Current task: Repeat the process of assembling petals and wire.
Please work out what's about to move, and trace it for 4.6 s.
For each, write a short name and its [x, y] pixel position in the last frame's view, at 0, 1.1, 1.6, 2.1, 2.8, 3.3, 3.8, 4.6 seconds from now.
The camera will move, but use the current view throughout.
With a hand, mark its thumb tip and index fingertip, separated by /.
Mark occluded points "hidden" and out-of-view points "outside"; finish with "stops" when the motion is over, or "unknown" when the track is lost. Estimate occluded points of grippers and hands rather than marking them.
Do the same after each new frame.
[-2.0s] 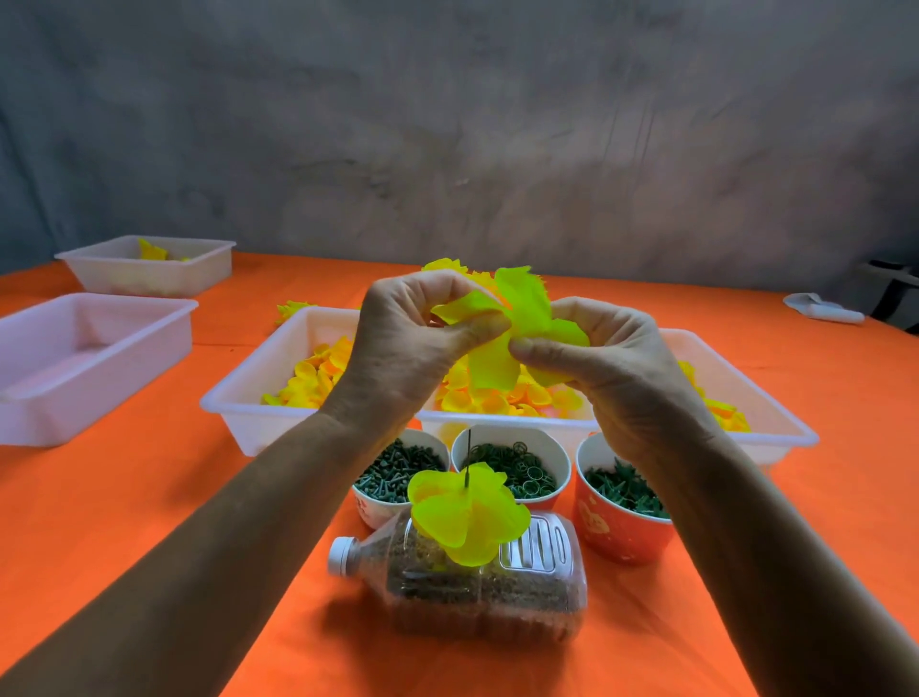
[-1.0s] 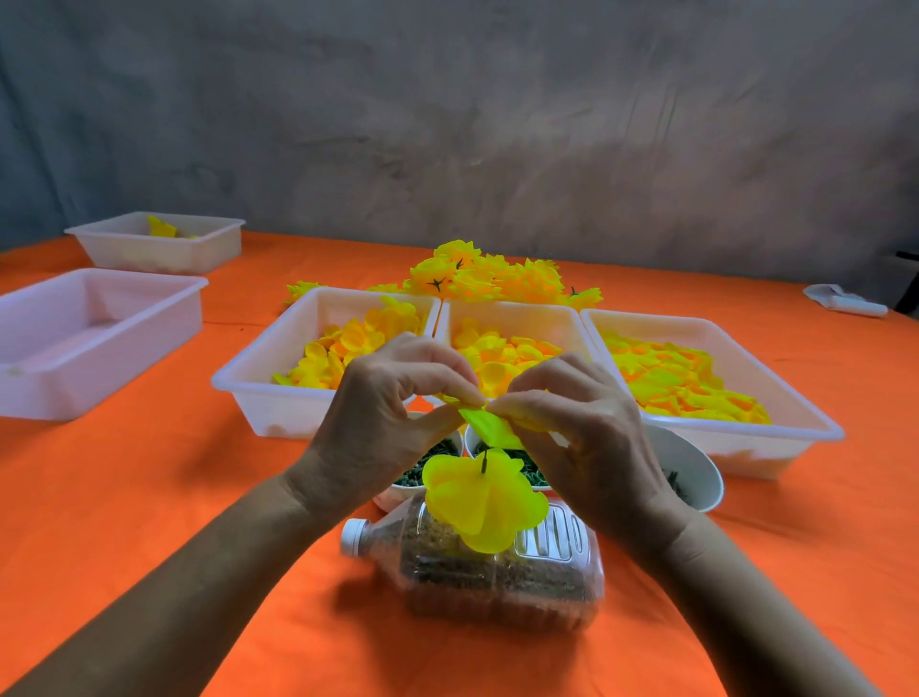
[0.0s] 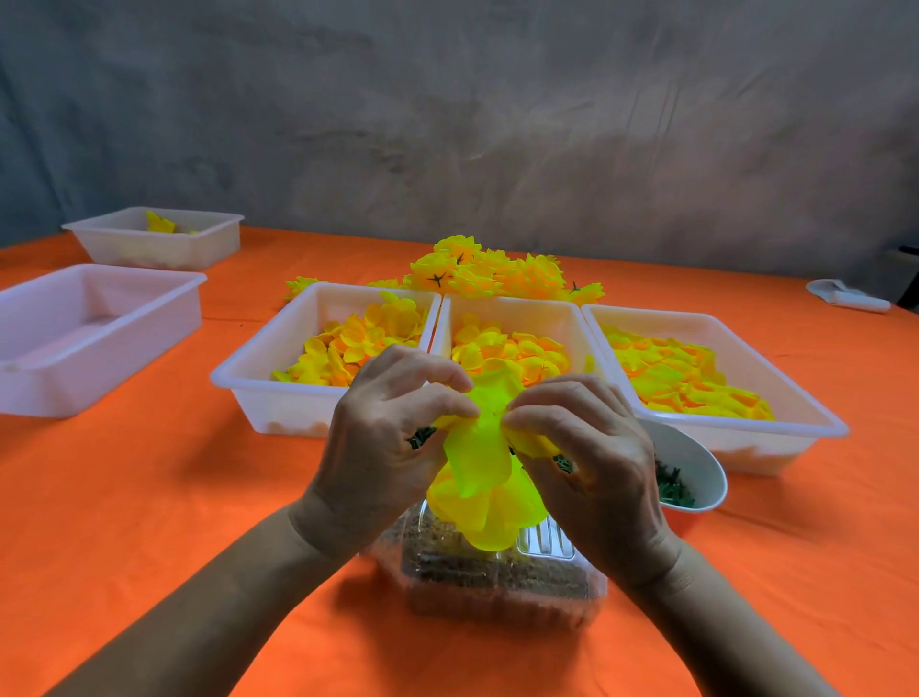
yellow-green four-lobed fabric petal: [487, 425] [522, 319] [526, 331] [522, 334] [514, 329] [508, 346] [503, 363] [498, 357]
left hand: [463, 415]/[468, 407] [487, 301]/[478, 284] [477, 315]/[489, 306] [489, 329]/[495, 318] [508, 304]/[505, 304] unknown
right hand: [514, 423]/[510, 422] [529, 336]/[527, 320] [541, 347]/[533, 331] [545, 341]/[532, 334] unknown

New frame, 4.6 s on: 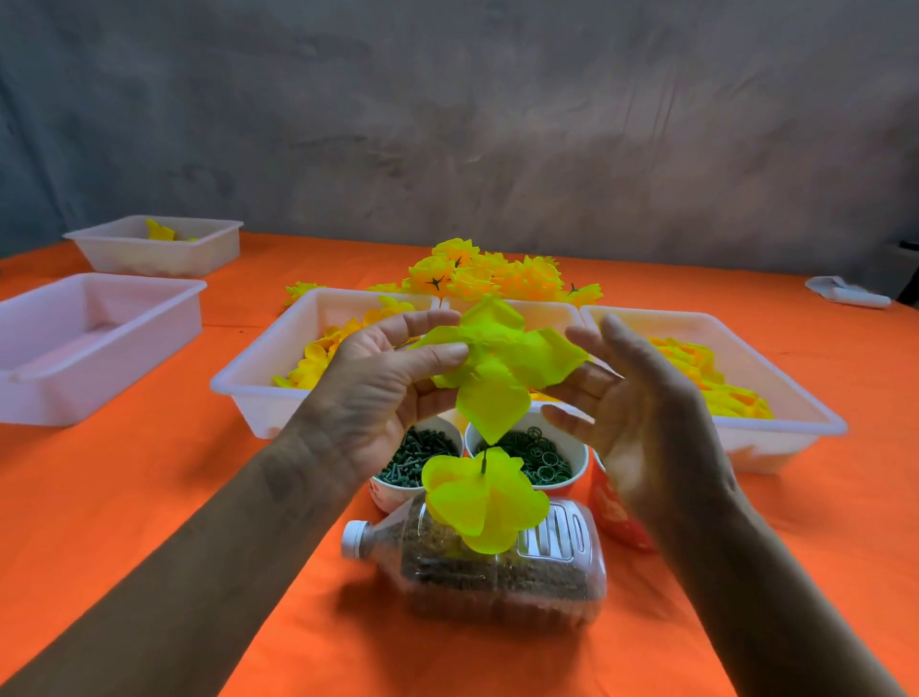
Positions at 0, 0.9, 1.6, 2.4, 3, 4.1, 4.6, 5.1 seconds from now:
yellow-green four-lobed fabric petal: [494, 361] [485, 420] [485, 422] [486, 438] [483, 462] [483, 483] [492, 499] [497, 500]
left hand: [468, 358]/[472, 317] [478, 417]/[474, 384] [485, 425]/[495, 394] [480, 434]/[481, 411] [477, 450]/[483, 427] [486, 455]/[499, 425] [527, 479]/[499, 471] [512, 475]/[495, 477]
right hand: [584, 339]/[545, 327] [495, 426]/[492, 392] [482, 416]/[490, 388] [480, 431]/[484, 406] [482, 457]/[484, 424] [484, 473]/[496, 440] [534, 437]/[539, 426] [610, 379]/[603, 371]

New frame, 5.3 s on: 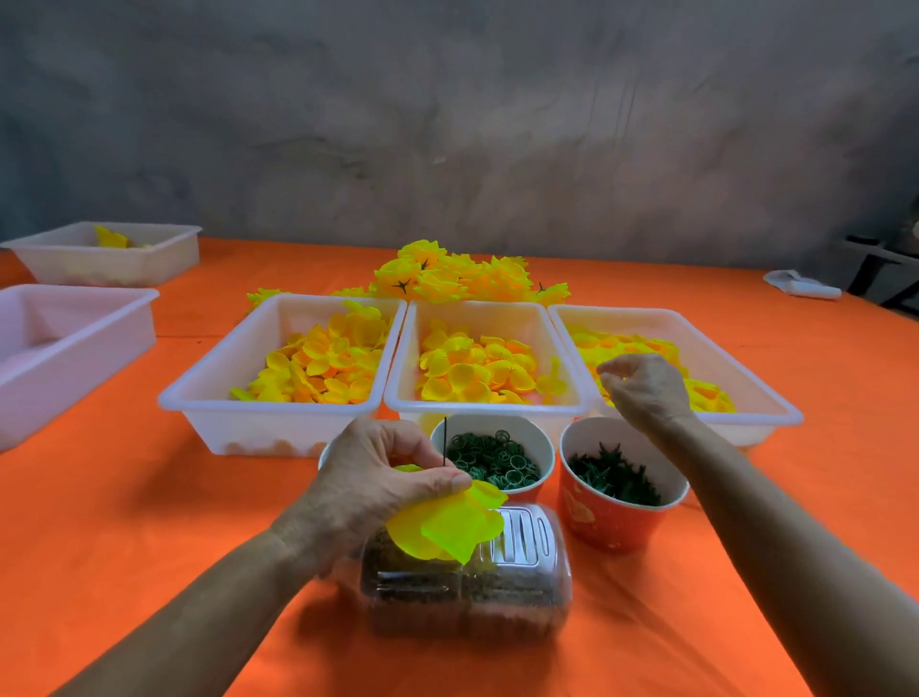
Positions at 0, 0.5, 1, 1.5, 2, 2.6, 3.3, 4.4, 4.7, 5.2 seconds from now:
yellow-green four-lobed fabric petal: [454, 510] [456, 513] [453, 514] [451, 514] [445, 497] [436, 504] stops
yellow-green four-lobed fabric petal: hidden hidden hidden [646, 336] [541, 342] [470, 365] [461, 379] [437, 389] [437, 402] [440, 418]
left hand: [479, 486]/[448, 485] [474, 479]/[447, 484] [473, 479]/[444, 483] [470, 482]/[447, 487] [471, 480]/[455, 438] [452, 376]/[438, 354] [423, 377]/[410, 374] [441, 390]/[439, 378] [434, 397]/[435, 388] [441, 410]/[435, 400]
right hand: [607, 372]/[597, 369] [608, 399]/[604, 398] [633, 371]/[625, 357] [641, 331]/[640, 329] [565, 338]/[545, 326] [492, 364]/[474, 348] [464, 393]/[479, 392] [434, 400]/[444, 391] [432, 400]/[450, 401] [439, 416]/[444, 410]

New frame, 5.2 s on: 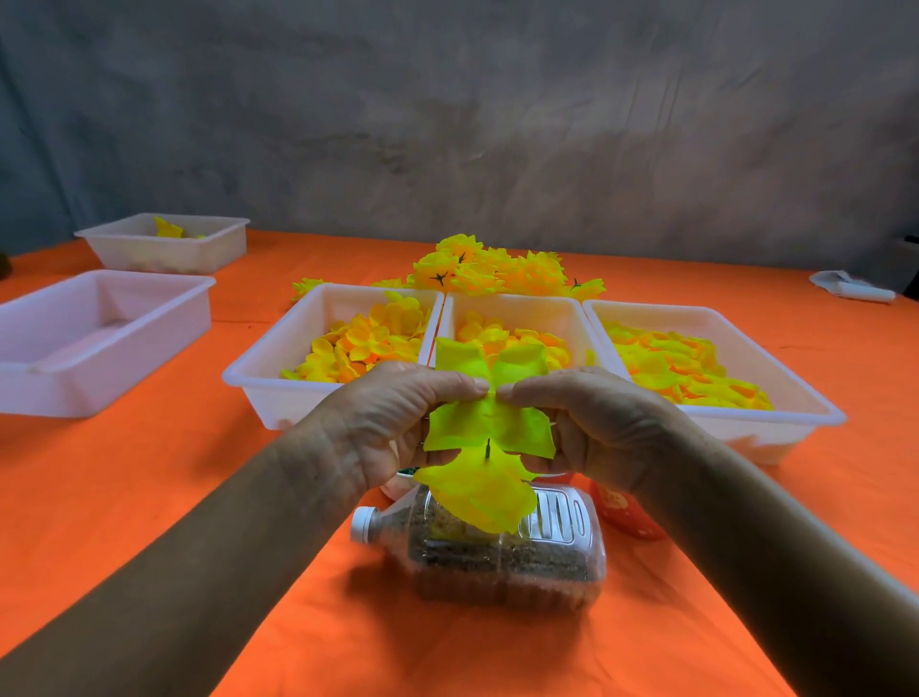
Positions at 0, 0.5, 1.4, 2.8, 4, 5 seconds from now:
yellow-green four-lobed fabric petal: [490, 398] [488, 402] [488, 408] [492, 423] [485, 455] [484, 466]
left hand: [493, 390]/[487, 381] [487, 391]/[486, 387] [487, 394]/[489, 397] [490, 400]/[481, 384] [488, 426]/[488, 400] [481, 445]/[487, 420]
right hand: [488, 397]/[492, 391] [485, 404]/[482, 399] [489, 404]/[484, 399] [499, 408]/[497, 383] [489, 445]/[488, 430] [489, 461]/[498, 455]

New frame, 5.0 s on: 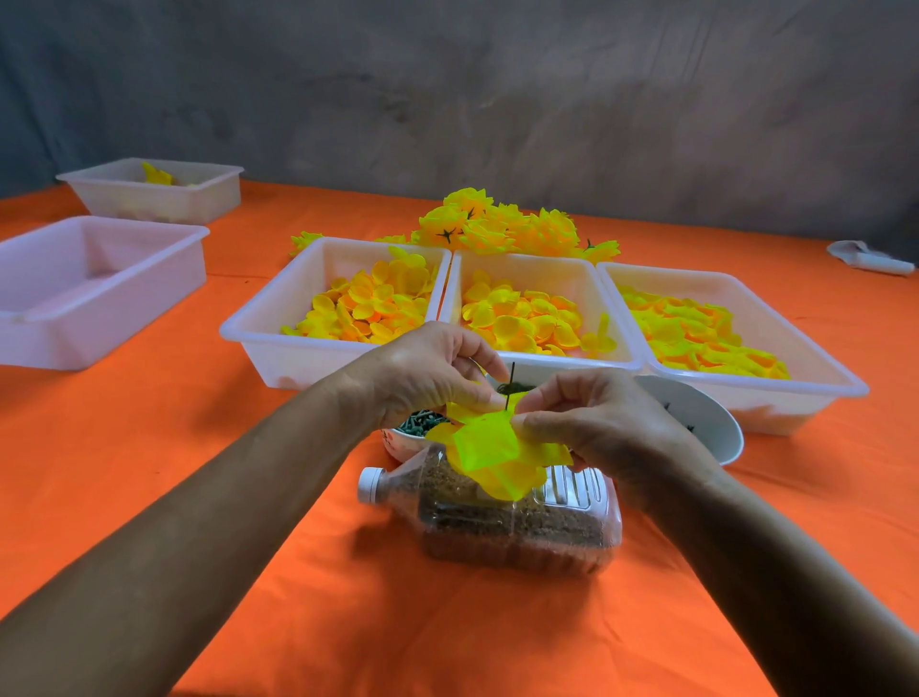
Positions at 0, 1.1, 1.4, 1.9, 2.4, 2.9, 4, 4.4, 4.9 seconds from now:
yellow-green four-lobed fabric petal: [500, 430] [508, 442] [512, 441] [516, 439] [514, 438] [514, 439] [512, 430] [508, 441] [508, 441]
yellow-green four-lobed fabric petal: hidden hidden hidden hidden hidden [661, 326] [572, 278] [518, 301] [513, 297]
left hand: [496, 408]/[503, 382] [525, 442]/[512, 425] [518, 438]/[503, 429] [522, 430]/[505, 426] [518, 427]/[508, 418] [519, 428]/[506, 419] [514, 422]/[517, 383] [513, 302]/[524, 202] [508, 309]/[508, 276]
right hand: [506, 425]/[517, 418] [525, 441]/[531, 434] [558, 414]/[566, 415] [676, 328]/[667, 325] [680, 354]/[669, 348] [675, 312]/[678, 312] [582, 297]/[590, 283] [543, 323]/[539, 310] [536, 301]/[538, 307]

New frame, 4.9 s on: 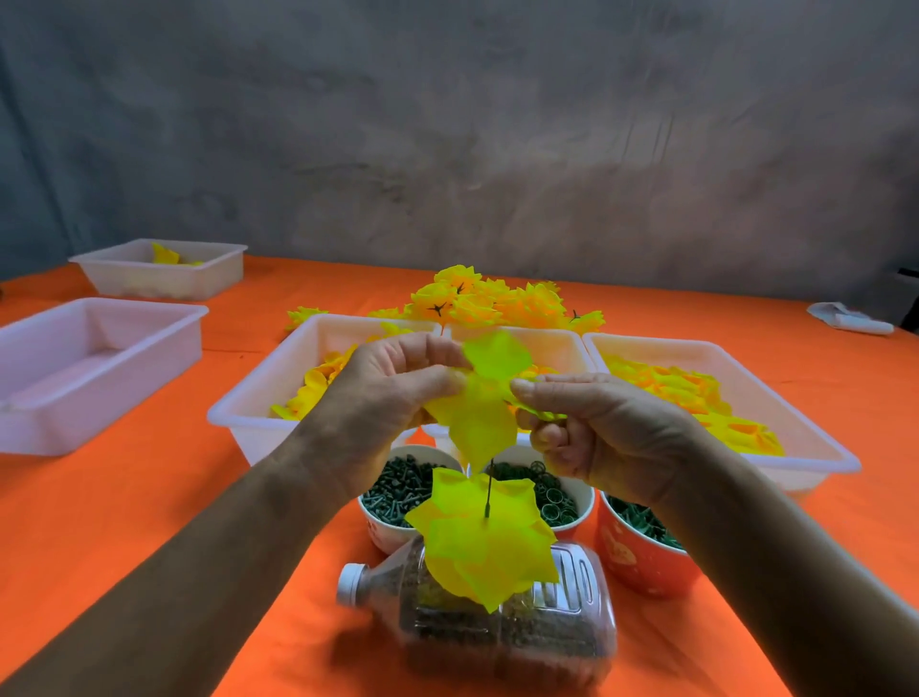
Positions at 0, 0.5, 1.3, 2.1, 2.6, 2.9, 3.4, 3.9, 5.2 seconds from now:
yellow-green four-lobed fabric petal: [488, 394] [480, 388] [497, 410] [492, 438] [493, 445] [492, 449] [493, 459] [492, 457] [488, 464]
left hand: [484, 407]/[484, 372] [457, 334]/[476, 361] [488, 408]/[485, 374] [484, 428]/[480, 431] [479, 436]/[477, 445] [480, 442]/[475, 450] [485, 443]/[480, 454] [484, 442]/[481, 455] [473, 458]/[463, 442]
right hand: [510, 399]/[514, 403] [500, 404]/[509, 396] [511, 422]/[489, 410] [490, 446]/[497, 434] [483, 455]/[496, 455] [481, 459]/[492, 459] [486, 465]/[493, 468] [483, 466]/[479, 456] [490, 473]/[505, 450]

